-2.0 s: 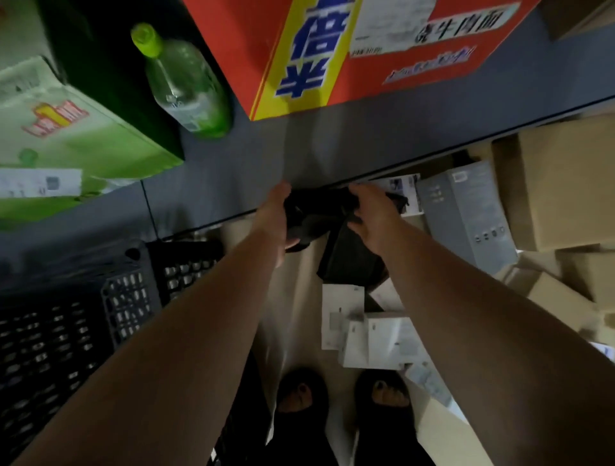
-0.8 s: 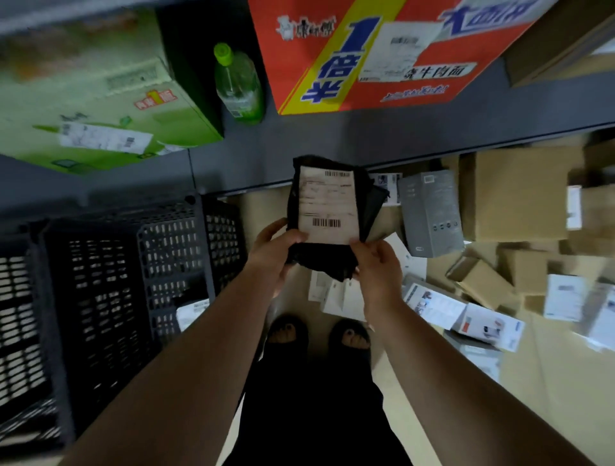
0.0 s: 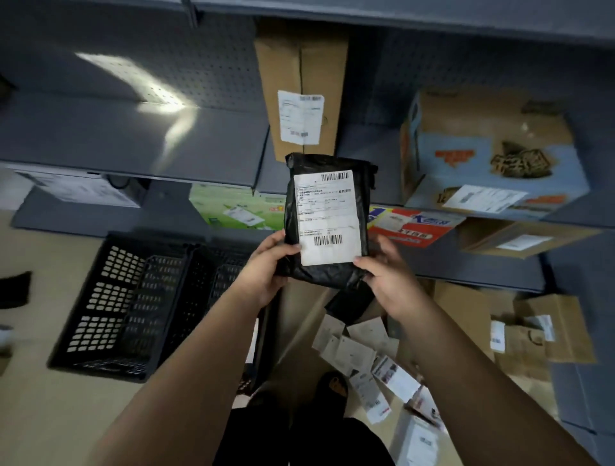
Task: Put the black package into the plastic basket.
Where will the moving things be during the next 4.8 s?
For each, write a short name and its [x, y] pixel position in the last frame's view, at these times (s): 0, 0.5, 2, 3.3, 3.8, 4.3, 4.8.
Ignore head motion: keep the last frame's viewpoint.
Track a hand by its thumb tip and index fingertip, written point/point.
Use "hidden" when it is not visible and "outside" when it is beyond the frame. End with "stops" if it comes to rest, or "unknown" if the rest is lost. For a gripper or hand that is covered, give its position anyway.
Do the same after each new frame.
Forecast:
black plastic package with white label: [327, 220] [215, 256] [246, 343] outside hidden hidden hidden
left hand: [306, 250]/[298, 231] [184, 287]/[180, 272] [224, 362]/[225, 347] outside unknown
right hand: [352, 262]/[360, 237] [231, 291]/[247, 265] [239, 364]/[245, 353] outside unknown

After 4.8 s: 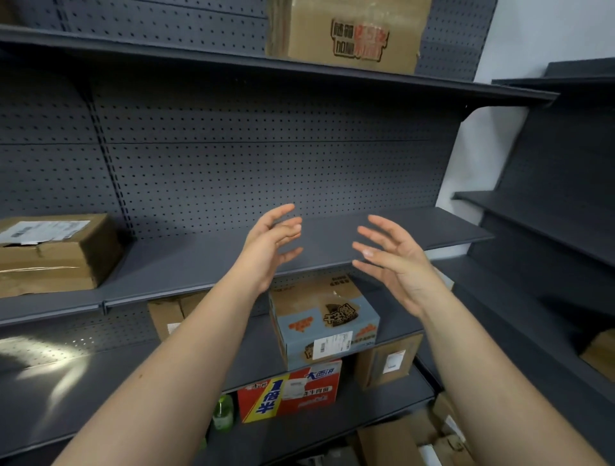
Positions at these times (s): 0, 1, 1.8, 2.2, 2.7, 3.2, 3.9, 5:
long black plastic package with white label: outside outside outside outside outside [334, 446] [347, 439] outside
left hand: [297, 228]/[295, 207] [290, 413]/[293, 400] [285, 465]/outside [285, 462]/outside [305, 436]/[310, 453] [330, 425]/[328, 426] [328, 453]/[329, 437] outside
right hand: [363, 255]/[367, 221] [331, 444]/[332, 422] outside outside [332, 463]/outside [344, 448]/[344, 450] outside/[356, 453] outside

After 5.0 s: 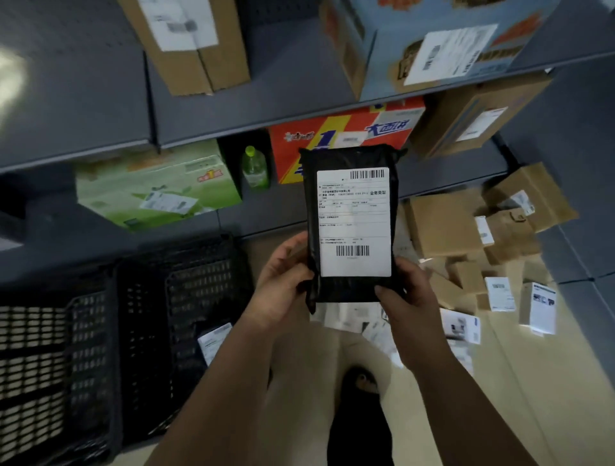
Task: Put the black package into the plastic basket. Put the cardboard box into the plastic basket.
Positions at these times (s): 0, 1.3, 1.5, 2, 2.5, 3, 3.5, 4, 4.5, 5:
long black plastic package with white label: [353, 225] [230, 354] [236, 356] [224, 364] [226, 352] stops
left hand: [310, 276]/[314, 240] [210, 390]/[198, 366] [215, 390]/[205, 367] [188, 374]/[181, 356] outside unknown
right hand: [374, 291]/[383, 260] [226, 405]/[236, 373] [235, 402]/[245, 378] [220, 383]/[220, 361] outside unknown

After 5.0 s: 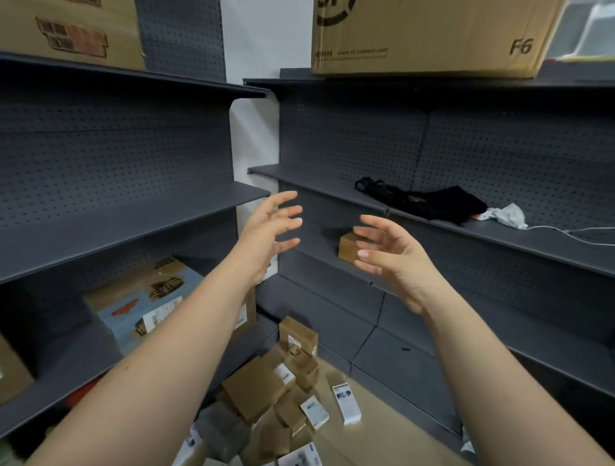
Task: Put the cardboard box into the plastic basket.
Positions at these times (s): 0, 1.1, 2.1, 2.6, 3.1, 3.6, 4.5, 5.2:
left hand: [299, 222]/[298, 195] [341, 198]/[339, 183] [337, 241]/[330, 229] [306, 232]/[300, 221] [297, 238]/[292, 229] [301, 291]/[297, 282] [300, 332]/[295, 325] [293, 334]/[288, 328]
right hand: [356, 258]/[360, 221] [379, 211]/[379, 191] [370, 249]/[365, 234] [341, 240]/[339, 230] [317, 244]/[314, 236] [311, 281]/[311, 272] [315, 340]/[317, 328] [311, 330]/[315, 319]

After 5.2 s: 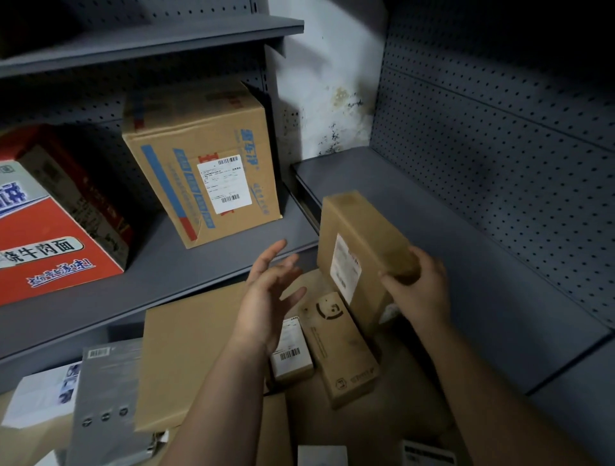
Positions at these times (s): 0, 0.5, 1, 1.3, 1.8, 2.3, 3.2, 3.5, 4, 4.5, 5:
flat square cardboard box with white label: [365, 259] [352, 217] [334, 248] [333, 196] outside hidden hidden hidden hidden hidden hidden
left hand: [295, 267]/[293, 242] [298, 271]/[280, 255] [276, 271]/[265, 267] [282, 241]/[261, 233] outside unknown
right hand: [381, 272]/[409, 245] [447, 233]/[433, 235] [420, 230]/[422, 229] [410, 207]/[401, 206] outside unknown

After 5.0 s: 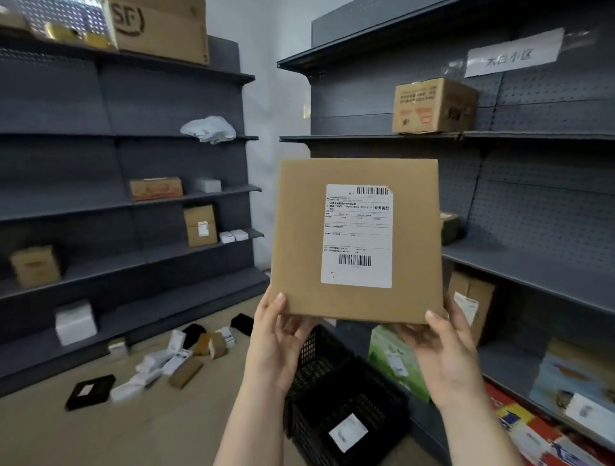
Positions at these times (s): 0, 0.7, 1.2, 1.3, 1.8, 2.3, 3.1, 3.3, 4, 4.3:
flat square cardboard box with white label: [357, 240] [273, 195] [243, 198] [237, 196] [227, 189] [270, 178] [302, 176] [299, 184] [304, 250] [303, 292]
left hand: [285, 298]/[286, 285] [223, 236]/[224, 233] [207, 229]/[208, 228] [200, 225]/[203, 225] [193, 211]/[200, 212] [240, 197]/[246, 198] [275, 189]/[281, 194] [275, 193]/[281, 194] [280, 253]/[285, 252] [282, 291]/[286, 292]
right hand: [427, 317]/[434, 287] [316, 238]/[321, 221] [272, 222]/[283, 215] [262, 220]/[276, 214] [252, 218]/[256, 207] [287, 202]/[293, 188] [311, 198]/[316, 185] [304, 207]/[311, 195] [296, 272]/[308, 265] [298, 316]/[310, 306]

